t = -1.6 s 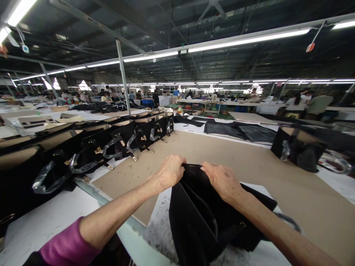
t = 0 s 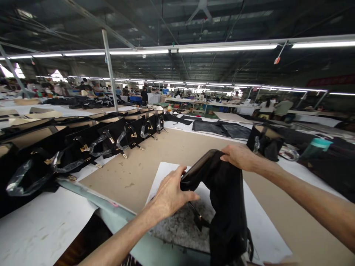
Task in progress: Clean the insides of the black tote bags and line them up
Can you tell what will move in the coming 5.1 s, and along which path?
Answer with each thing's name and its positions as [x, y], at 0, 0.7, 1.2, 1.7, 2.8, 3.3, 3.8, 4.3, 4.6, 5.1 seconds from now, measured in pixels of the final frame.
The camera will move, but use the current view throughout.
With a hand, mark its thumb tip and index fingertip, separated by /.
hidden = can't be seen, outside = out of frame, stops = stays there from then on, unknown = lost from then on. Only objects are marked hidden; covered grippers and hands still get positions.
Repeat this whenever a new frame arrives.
black tote bag: [222, 196] [226, 203] [226, 201] [226, 200] [226, 198] [225, 197] stops
left hand: [196, 197]/[187, 170] [194, 184]/[198, 178] [194, 174]/[192, 183] [194, 170]/[197, 168] [222, 169]/[221, 172] [226, 169]/[225, 173] [229, 170]/[227, 174] [232, 170]/[227, 175] stops
right hand: [223, 158]/[228, 162] [243, 177]/[244, 181] [242, 177]/[246, 182] [243, 177]/[252, 183] [243, 177]/[250, 184] [240, 175]/[251, 183] [236, 171]/[231, 174] [238, 169]/[234, 172] [235, 167]/[236, 175] [241, 170]/[242, 177]

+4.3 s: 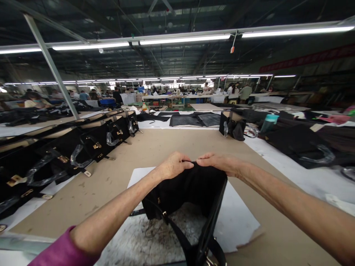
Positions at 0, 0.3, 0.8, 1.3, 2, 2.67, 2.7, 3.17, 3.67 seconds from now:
left hand: [193, 166]/[190, 172] [195, 164]/[190, 170] [194, 165]/[189, 171] [195, 165]/[191, 172] [196, 165]/[194, 171] [198, 165]/[197, 170] [198, 165]/[197, 170] [194, 165]/[194, 170] [166, 177]/[161, 188]
right hand: [198, 164]/[197, 168] [195, 163]/[199, 170] [200, 165]/[204, 171] [203, 164]/[203, 164] [203, 164]/[208, 174] [205, 166]/[210, 174] [204, 167]/[209, 174] [202, 165]/[204, 172] [191, 164]/[197, 170]

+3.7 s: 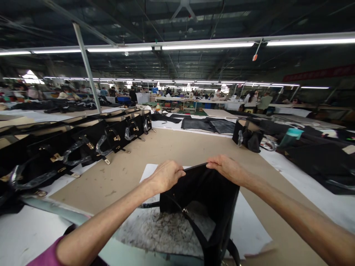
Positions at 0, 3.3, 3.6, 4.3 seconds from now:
black tote bag: [206, 198] [152, 199] [183, 203] [195, 207]
right hand: [207, 165]/[213, 172] [199, 187]/[190, 178] [218, 202]/[212, 198] [246, 209]/[239, 201]

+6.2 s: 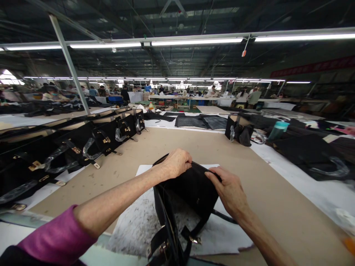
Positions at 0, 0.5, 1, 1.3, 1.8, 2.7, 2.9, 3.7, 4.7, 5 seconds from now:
black tote bag: [184, 202] [183, 199] [179, 194] [179, 193] [181, 192] [208, 214] [210, 213] [222, 218] [221, 214] [220, 213]
left hand: [191, 165]/[190, 169] [186, 166]/[186, 161] [174, 167]/[176, 165] [176, 162]/[176, 166] [177, 163]/[178, 166] [181, 174]/[187, 164] [181, 168]/[189, 168] [197, 173]/[199, 177] [195, 165]/[198, 169] [195, 164]/[198, 168]
right hand: [209, 173]/[207, 174] [198, 166]/[202, 171] [200, 165]/[202, 169] [200, 164]/[201, 167] [184, 160]/[188, 166] [212, 172]/[217, 178] [211, 172]/[216, 178] [222, 172]/[226, 180] [211, 167]/[213, 167] [209, 164]/[213, 168]

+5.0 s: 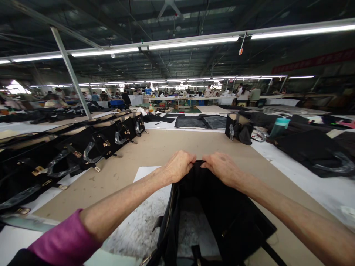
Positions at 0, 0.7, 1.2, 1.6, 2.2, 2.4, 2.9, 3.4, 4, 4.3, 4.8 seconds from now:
black tote bag: [214, 213] [211, 210] [211, 213] [206, 206] [203, 199] [203, 199] [203, 199] [203, 200] [199, 199] stops
left hand: [189, 164]/[192, 168] [193, 193]/[185, 155] [184, 172]/[197, 163] [193, 167]/[194, 161] [191, 164]/[191, 161] [190, 163]/[190, 161] [195, 167]/[196, 169] [201, 170]/[202, 165] [198, 161]/[199, 163] [198, 161]/[197, 162] [197, 160]/[201, 154]
right hand: [203, 164]/[208, 167] [201, 162]/[207, 170] [219, 171]/[225, 180] [219, 169]/[224, 177] [216, 166]/[223, 175] [216, 166]/[223, 174] [217, 166]/[223, 172] [217, 165]/[222, 171] [207, 163]/[212, 166] [205, 161]/[210, 166] [204, 161]/[205, 164]

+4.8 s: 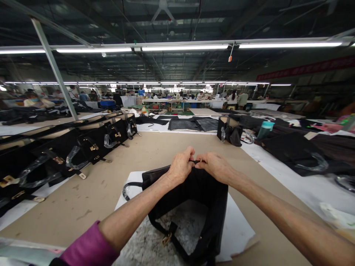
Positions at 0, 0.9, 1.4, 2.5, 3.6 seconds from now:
black tote bag: [194, 202] [190, 200] [193, 205] [189, 203] [185, 203]
left hand: [191, 164]/[195, 158] [160, 176]/[163, 172] [170, 171]/[169, 174] [172, 168]/[167, 174] [155, 173]/[157, 176]
right hand: [199, 165]/[200, 168] [194, 163]/[194, 167] [198, 169]/[201, 174] [190, 163]/[196, 169] [173, 167]/[178, 174]

